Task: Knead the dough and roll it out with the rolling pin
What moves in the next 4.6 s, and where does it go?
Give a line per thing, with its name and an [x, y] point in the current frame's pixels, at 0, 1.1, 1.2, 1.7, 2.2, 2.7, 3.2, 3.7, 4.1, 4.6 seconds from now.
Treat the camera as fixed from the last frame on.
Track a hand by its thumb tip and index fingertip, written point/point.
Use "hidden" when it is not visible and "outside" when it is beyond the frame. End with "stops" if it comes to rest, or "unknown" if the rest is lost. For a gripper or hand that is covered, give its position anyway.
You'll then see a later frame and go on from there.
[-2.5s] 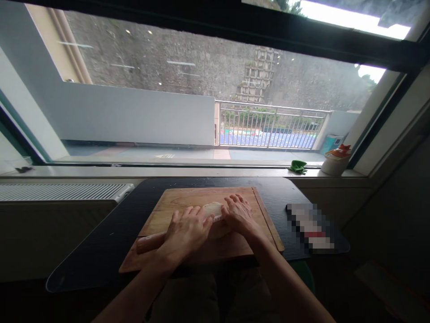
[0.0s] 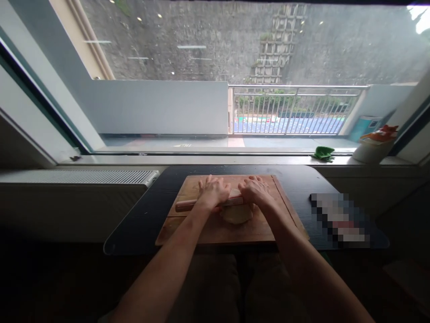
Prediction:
wooden rolling pin: [218, 202] [220, 216] [220, 213] [216, 202] [216, 206] [224, 212] [222, 202] [230, 219] [231, 212] [228, 225]
left hand: [230, 184]/[225, 184] [233, 204]/[232, 194] [232, 200]/[230, 191] [225, 184]/[224, 181] [229, 190]/[228, 188] [231, 211]/[232, 202] [227, 198]/[228, 197] [239, 219]/[244, 209] [229, 195]/[228, 188] [228, 210]/[226, 195]
right hand: [242, 184]/[244, 187] [247, 202]/[248, 197] [246, 197]/[246, 197] [239, 179]/[240, 182] [238, 181]/[237, 178] [253, 186]/[248, 176] [243, 179]/[241, 179] [267, 208]/[263, 201] [261, 205]/[259, 193] [260, 219]/[259, 204]

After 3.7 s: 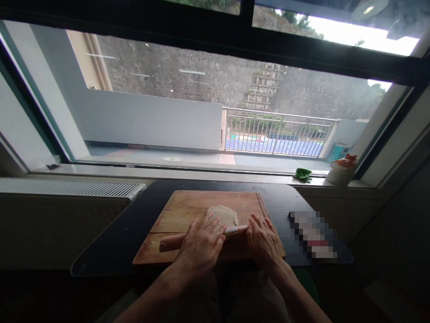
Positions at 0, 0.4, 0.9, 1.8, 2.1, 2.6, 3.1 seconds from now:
left hand: [222, 235]/[228, 226] [215, 211]/[214, 204] [213, 227]/[212, 211] [223, 215]/[222, 208] [225, 222]/[223, 211] [225, 215]/[218, 207] [224, 209]/[218, 202]
right hand: [249, 224]/[246, 218] [244, 221]/[243, 210] [242, 235]/[242, 221] [226, 218]/[228, 210] [232, 230]/[234, 213] [230, 223]/[233, 220] [230, 214]/[236, 210]

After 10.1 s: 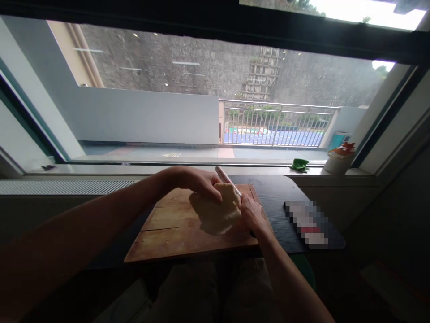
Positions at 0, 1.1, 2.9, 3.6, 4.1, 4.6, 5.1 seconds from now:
pale piece of dough: [216, 209] [213, 217] [210, 216] [209, 213] [206, 217] [206, 214] [204, 219]
left hand: [221, 204]/[223, 204] [225, 216]/[225, 204] [221, 204]/[212, 211] [204, 199]/[210, 199] [203, 200]/[208, 198] [202, 198]/[207, 197] [203, 200]/[208, 202]
right hand: [236, 196]/[240, 201] [238, 196]/[241, 202] [242, 205]/[243, 199] [216, 196]/[214, 194] [210, 198]/[207, 197] [213, 195]/[211, 191] [209, 199]/[205, 201]

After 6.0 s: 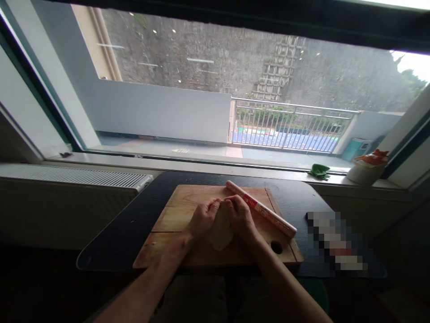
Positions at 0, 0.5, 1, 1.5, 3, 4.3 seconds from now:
pale piece of dough: [220, 225] [220, 223] [220, 212] [221, 214] stops
left hand: [223, 201]/[225, 207] [222, 202]/[226, 205] [216, 196]/[219, 195] [217, 197]/[222, 198] [222, 203]/[225, 201] [221, 204]/[223, 202]
right hand: [229, 202]/[225, 202] [234, 198]/[229, 190] [229, 202]/[228, 189] [230, 205]/[228, 190] [228, 205]/[224, 197] [227, 205]/[227, 195]

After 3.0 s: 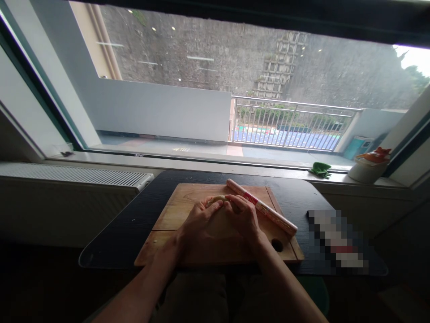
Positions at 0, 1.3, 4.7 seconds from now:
pale piece of dough: [220, 217] [219, 214] [225, 207]
left hand: [222, 201]/[226, 199] [221, 202]/[223, 201] [228, 211]/[227, 210]
right hand: [228, 203]/[224, 196] [227, 204]/[227, 193] [234, 206]/[234, 202]

